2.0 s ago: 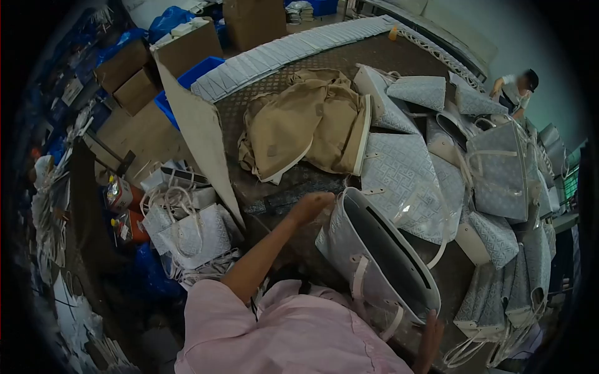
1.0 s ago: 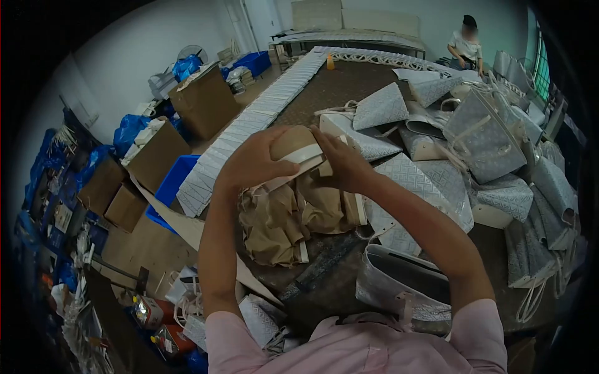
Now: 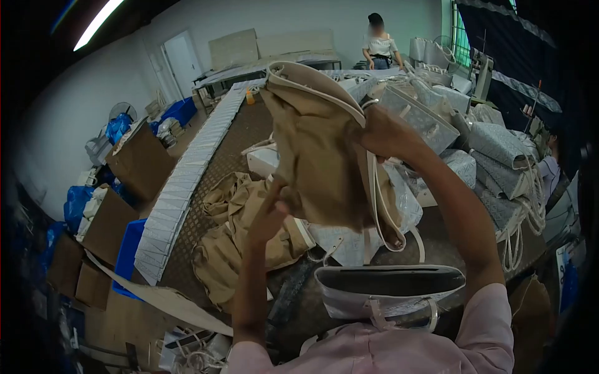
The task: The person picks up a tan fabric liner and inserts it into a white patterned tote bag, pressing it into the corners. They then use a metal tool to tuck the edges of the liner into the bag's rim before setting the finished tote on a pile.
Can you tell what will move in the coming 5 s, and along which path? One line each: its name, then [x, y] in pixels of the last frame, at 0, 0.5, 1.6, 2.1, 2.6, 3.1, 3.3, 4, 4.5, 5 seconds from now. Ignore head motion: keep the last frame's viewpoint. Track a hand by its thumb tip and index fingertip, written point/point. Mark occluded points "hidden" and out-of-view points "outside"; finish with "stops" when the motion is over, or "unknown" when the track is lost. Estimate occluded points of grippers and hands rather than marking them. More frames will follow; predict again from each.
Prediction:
tan fabric liner with cream trim: [323, 157] [404, 183] [463, 254] [461, 214] [406, 259] [383, 279] [376, 284] [380, 286] [367, 291] [360, 291]
white patterned tote bag: [386, 293] [386, 293] [386, 293] [386, 293] [385, 287] [389, 300] [386, 303] [394, 301] stops
left hand: [277, 201]/[274, 172] [377, 156]/[344, 131] [438, 231]/[428, 217] [397, 254]/[378, 240] [371, 303]/[373, 279] [365, 300]/[370, 281] [360, 301]/[356, 285] [349, 287]/[341, 274] [336, 291]/[330, 279] [342, 287]/[331, 279]
right hand: [356, 130]/[372, 146] [408, 162]/[395, 141] [472, 222]/[456, 215] [472, 197]/[455, 179] [419, 253]/[409, 240] [408, 277]/[397, 268] [411, 280]/[405, 267] [390, 282]/[375, 263] [374, 290]/[370, 282] [365, 285]/[362, 278]

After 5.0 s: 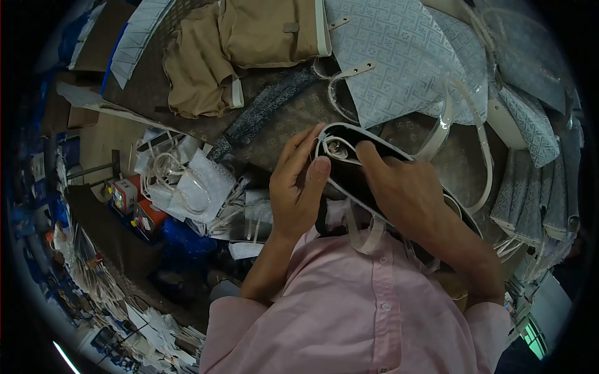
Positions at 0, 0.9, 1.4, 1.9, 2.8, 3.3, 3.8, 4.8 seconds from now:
tan fabric liner with cream trim: [356, 176] [353, 174] [364, 176] [355, 171] [360, 167] [359, 173] [400, 202] [393, 167]
white patterned tote bag: [388, 194] [387, 187] [392, 192] [384, 180] [394, 182] [392, 192] [399, 215] [403, 163]
left hand: [328, 158]/[319, 127] [326, 153]/[321, 131] [319, 143]/[319, 130] [322, 153]/[312, 138] [328, 133]/[330, 118] [339, 126]/[339, 114] [321, 134]/[320, 123] [315, 151]/[310, 137]
right hand: [369, 171]/[372, 158] [363, 173]/[365, 158] [367, 167]/[378, 159] [365, 156]/[369, 149] [361, 139]/[369, 134] [355, 136]/[363, 132] [339, 135]/[347, 121] [363, 201]/[349, 163]

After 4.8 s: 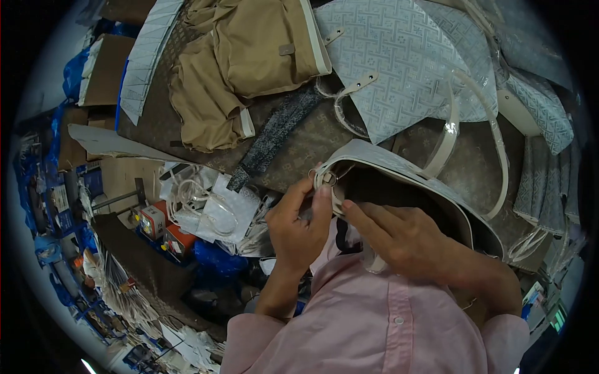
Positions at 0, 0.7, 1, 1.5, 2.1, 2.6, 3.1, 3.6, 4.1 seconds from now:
tan fabric liner with cream trim: [398, 196] [408, 215] [413, 223] [416, 237] [497, 256] [461, 212] [459, 209] [407, 178] [455, 252]
white patterned tote bag: [407, 192] [423, 197] [425, 200] [426, 221] [490, 259] [461, 220] [459, 215] [421, 200] [457, 255]
left hand: [321, 189]/[315, 174] [329, 182]/[326, 165] [333, 178]/[332, 161] [317, 193]/[311, 181] [501, 258]/[512, 248] [513, 191]/[513, 185] [510, 196]/[515, 184] [509, 138]/[515, 134] [500, 194]/[501, 188]
right hand: [371, 233]/[353, 201] [398, 246]/[404, 219] [411, 263]/[419, 246] [494, 287]/[506, 283] [501, 263]/[504, 248] [529, 205]/[535, 204] [515, 221]/[522, 221] [497, 181]/[511, 195] [510, 233]/[511, 226]

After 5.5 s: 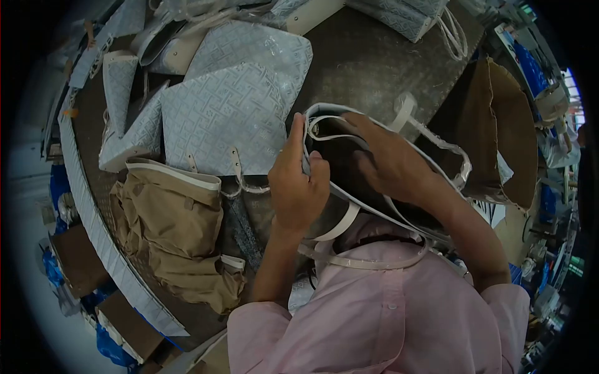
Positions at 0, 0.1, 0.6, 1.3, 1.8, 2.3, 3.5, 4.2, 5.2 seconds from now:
tan fabric liner with cream trim: [360, 178] [356, 181] [362, 188] [355, 185] [349, 186] [353, 190] [364, 199] [359, 197] [365, 185]
white patterned tote bag: [379, 173] [379, 172] [376, 176] [372, 175] [371, 173] [374, 170] [387, 167] [378, 160] [385, 181]
left hand: [313, 156]/[295, 115] [309, 158]/[290, 122] [313, 168]/[305, 133] [300, 170]/[300, 140] [304, 172]/[299, 141] [308, 172]/[301, 142] [322, 184]/[310, 157] [325, 183]/[314, 156] [303, 153]/[299, 146]
right hand: [347, 156]/[350, 124] [332, 151]/[331, 127] [345, 159]/[352, 156] [337, 158]/[348, 155] [331, 163]/[346, 158] [332, 161]/[344, 158] [335, 188]/[333, 164] [340, 182]/[336, 164] [351, 177]/[344, 149]

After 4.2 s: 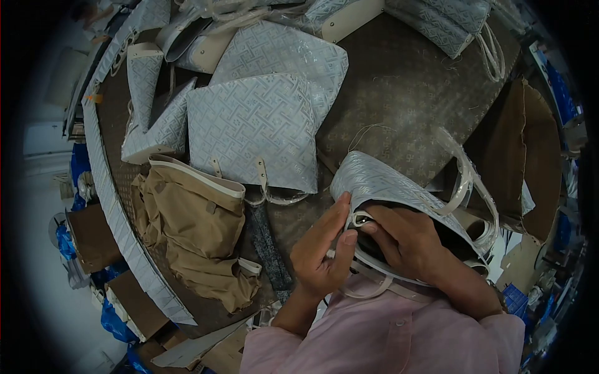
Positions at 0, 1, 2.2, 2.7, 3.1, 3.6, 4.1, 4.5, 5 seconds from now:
tan fabric liner with cream trim: [382, 249] [390, 234] [392, 227] [396, 232] [418, 232] [458, 183] [465, 165] [464, 157] [437, 153]
white patterned tote bag: [407, 215] [410, 233] [418, 228] [417, 229] [423, 237] [453, 183] [465, 165] [464, 157] [437, 153]
left hand: [351, 230]/[344, 202] [332, 196]/[329, 185] [331, 175]/[334, 166] [343, 167]/[344, 160] [337, 180]/[333, 167] [462, 113]/[421, 44] [455, 81]/[450, 74] [443, 68]/[435, 66] [437, 52]/[429, 45]
right hand: [365, 231]/[364, 212] [378, 230]/[375, 193] [368, 191]/[381, 195] [371, 182]/[385, 182] [356, 175]/[359, 164] [443, 58]/[445, 64] [456, 55]/[439, 42] [446, 49]/[439, 41] [439, 39]/[443, 40]

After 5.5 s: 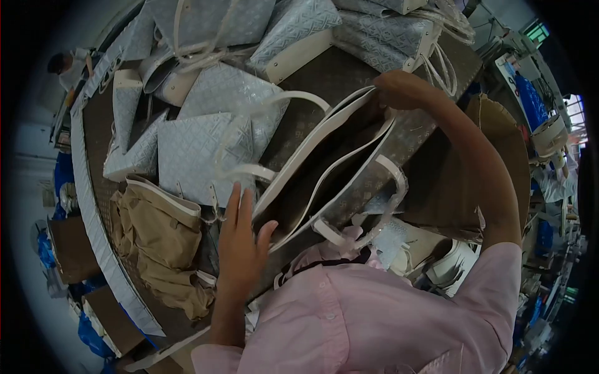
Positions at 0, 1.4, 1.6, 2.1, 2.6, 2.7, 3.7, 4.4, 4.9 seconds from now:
tan fabric liner with cream trim: [318, 168] [343, 181] [349, 179] [351, 180] [355, 175] [355, 175] [350, 179] [322, 188] [313, 189]
white patterned tote bag: [328, 178] [342, 195] [345, 198] [343, 201] [342, 201] [342, 200] [343, 202] [326, 203] [318, 204]
left hand: [270, 213]/[257, 190] [344, 149]/[361, 128] [342, 155]/[364, 131] [349, 156]/[371, 134] [350, 156]/[369, 132] [350, 156]/[368, 132] [345, 161]/[364, 135] [256, 210]/[265, 190] [256, 207]/[269, 187]
right hand: [378, 93]/[384, 95] [394, 129]/[384, 120] [393, 131]/[383, 121] [394, 130]/[384, 122] [396, 133]/[385, 127] [395, 131]/[386, 126] [388, 145]/[371, 130] [395, 145]/[359, 138] [384, 147]/[354, 143]

